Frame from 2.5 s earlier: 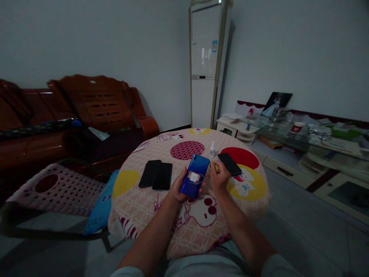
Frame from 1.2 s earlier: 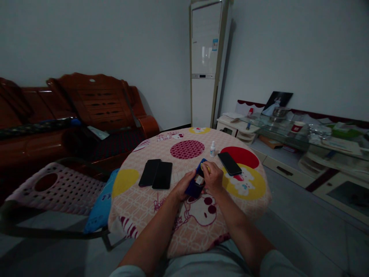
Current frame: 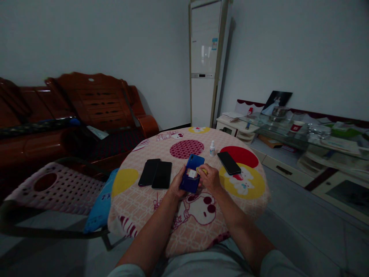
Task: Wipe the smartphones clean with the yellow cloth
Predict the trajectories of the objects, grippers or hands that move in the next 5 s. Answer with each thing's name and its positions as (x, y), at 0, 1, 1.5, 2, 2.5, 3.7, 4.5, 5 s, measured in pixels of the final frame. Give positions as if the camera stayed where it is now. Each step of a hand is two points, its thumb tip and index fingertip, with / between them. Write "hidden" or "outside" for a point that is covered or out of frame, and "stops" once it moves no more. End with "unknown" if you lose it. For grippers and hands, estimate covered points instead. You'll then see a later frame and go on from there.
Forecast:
blue-backed smartphone: (192, 173) (197, 180) (195, 174) (188, 169) (187, 169) (190, 171) (194, 172) (190, 172)
small yellow cloth: (205, 172) (200, 168) (192, 180) (193, 179) (195, 177) (201, 173) (194, 176) (198, 176)
left hand: (186, 166)/(199, 170) (191, 166)/(202, 167) (184, 165)/(197, 167) (179, 164)/(193, 165) (181, 165)/(193, 165) (185, 165)/(192, 168) stops
right hand: (199, 168)/(198, 171) (199, 168)/(197, 170) (188, 178)/(186, 180) (185, 183)/(184, 186) (193, 174)/(190, 176) (198, 170)/(196, 172) (193, 173)/(192, 175) (196, 170)/(194, 171)

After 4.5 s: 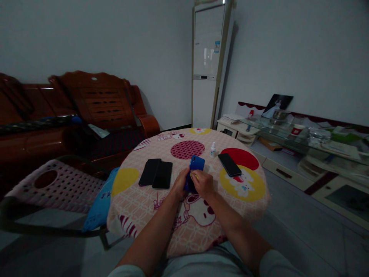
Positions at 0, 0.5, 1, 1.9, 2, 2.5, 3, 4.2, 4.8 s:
blue-backed smartphone: (194, 172) (191, 172) (180, 167) (191, 170) (191, 170) (203, 166) hidden (230, 164) (230, 164)
black smartphone: (163, 175) (163, 175) (163, 175) (163, 175) (163, 175) (163, 175) (163, 175) (163, 172) (177, 175)
small yellow cloth: (194, 176) (199, 177) (189, 185) (199, 188) (199, 188) (209, 181) hidden (205, 181) (203, 182)
left hand: (190, 167)/(192, 170) (186, 167)/(192, 169) (172, 164)/(184, 162) (189, 169)/(186, 161) (188, 168)/(186, 161) (189, 169)/(189, 164) (189, 169)/(189, 165) (170, 170)/(163, 161) (180, 174)/(173, 165)
right hand: (194, 173)/(193, 175) (197, 170)/(195, 171) (186, 182)/(184, 184) (197, 172)/(198, 179) (197, 172)/(198, 179) (212, 165)/(211, 171) unknown

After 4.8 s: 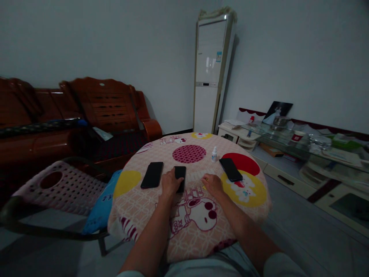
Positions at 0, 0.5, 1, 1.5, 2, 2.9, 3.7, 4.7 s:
black smartphone: (179, 178) (190, 180) (191, 172) (194, 175) (196, 182) (197, 180) (186, 173) (197, 185)
small yellow cloth: (205, 186) (206, 177) (208, 174) (194, 167) (199, 164) (206, 164) (186, 181) (202, 165)
left hand: (181, 178)/(175, 169) (192, 177)/(190, 175) (184, 166)/(197, 168) (187, 170)/(196, 172) (192, 172)/(201, 177) (193, 172)/(203, 177) (180, 169)/(190, 170) (192, 172)/(205, 182)
right hand: (203, 179)/(203, 181) (205, 176)/(204, 170) (207, 173)/(206, 170) (196, 169)/(192, 167) (200, 167)/(195, 163) (207, 165)/(202, 162) (190, 184)/(183, 183) (204, 168)/(199, 165)

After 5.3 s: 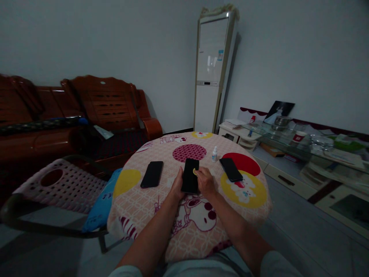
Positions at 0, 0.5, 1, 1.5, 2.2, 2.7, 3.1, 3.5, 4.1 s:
black smartphone: (190, 175) (183, 172) (180, 171) (188, 174) (194, 182) (194, 186) (194, 184) (191, 173) (195, 182)
small yellow cloth: (195, 172) (187, 180) (187, 181) (188, 178) (196, 171) (200, 167) (196, 172) (182, 187) (193, 173)
left hand: (183, 168)/(194, 172) (175, 168)/(187, 168) (171, 168)/(186, 166) (178, 167)/(189, 171) (186, 168)/(199, 176) (189, 169)/(203, 179) (186, 168)/(200, 177) (175, 167)/(195, 171) (186, 168)/(199, 177)
right hand: (198, 174)/(193, 173) (189, 183)/(184, 183) (189, 184)/(184, 183) (190, 180)/(185, 180) (198, 175)/(192, 173) (201, 170)/(196, 169) (197, 175)/(192, 173) (184, 192)/(179, 192) (196, 175)/(191, 173)

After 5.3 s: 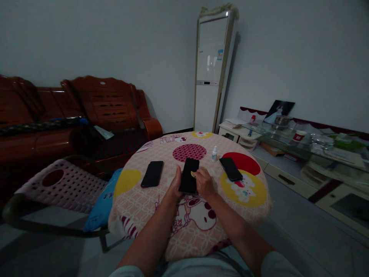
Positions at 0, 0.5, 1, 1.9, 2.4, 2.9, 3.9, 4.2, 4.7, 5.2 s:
black smartphone: (189, 175) (184, 172) (185, 171) (192, 181) (193, 180) (195, 187) (193, 179) (191, 176) (186, 173) (194, 179)
small yellow cloth: (194, 174) (188, 181) (191, 177) (198, 170) (189, 180) (204, 165) (206, 169) (201, 173) (196, 178) (206, 172)
left hand: (180, 166)/(193, 171) (173, 165)/(188, 168) (173, 166)/(189, 170) (185, 167)/(200, 175) (185, 168)/(196, 177) (200, 183)/(203, 185) (194, 174)/(197, 177) (191, 170)/(193, 172) (186, 167)/(188, 170) (195, 173)/(197, 175)
right hand: (196, 176)/(191, 176) (192, 184)/(186, 185) (183, 190)/(178, 191) (201, 171)/(194, 170) (193, 181)/(186, 180) (208, 167)/(201, 165) (207, 169)/(204, 165) (201, 172)/(198, 168) (196, 175)/(193, 172) (206, 169)/(204, 166)

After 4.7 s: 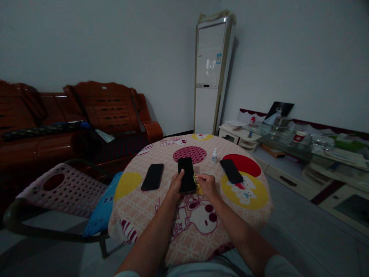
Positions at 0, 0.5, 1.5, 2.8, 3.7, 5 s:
black smartphone: (187, 175) (195, 182) (187, 169) (203, 184) (196, 187) (197, 185)
small yellow cloth: (197, 181) (207, 174) (206, 183) (216, 167) (213, 180) (210, 178)
left hand: (186, 170)/(188, 172) (195, 175)/(197, 178) (188, 170)/(188, 172) (183, 171)/(204, 178) (194, 177)/(205, 185) (198, 178)/(200, 176)
right hand: (196, 178)/(193, 175) (206, 171)/(204, 168) (205, 174)/(204, 172) (215, 170)/(214, 167) (210, 173)/(207, 170) (209, 171)/(207, 168)

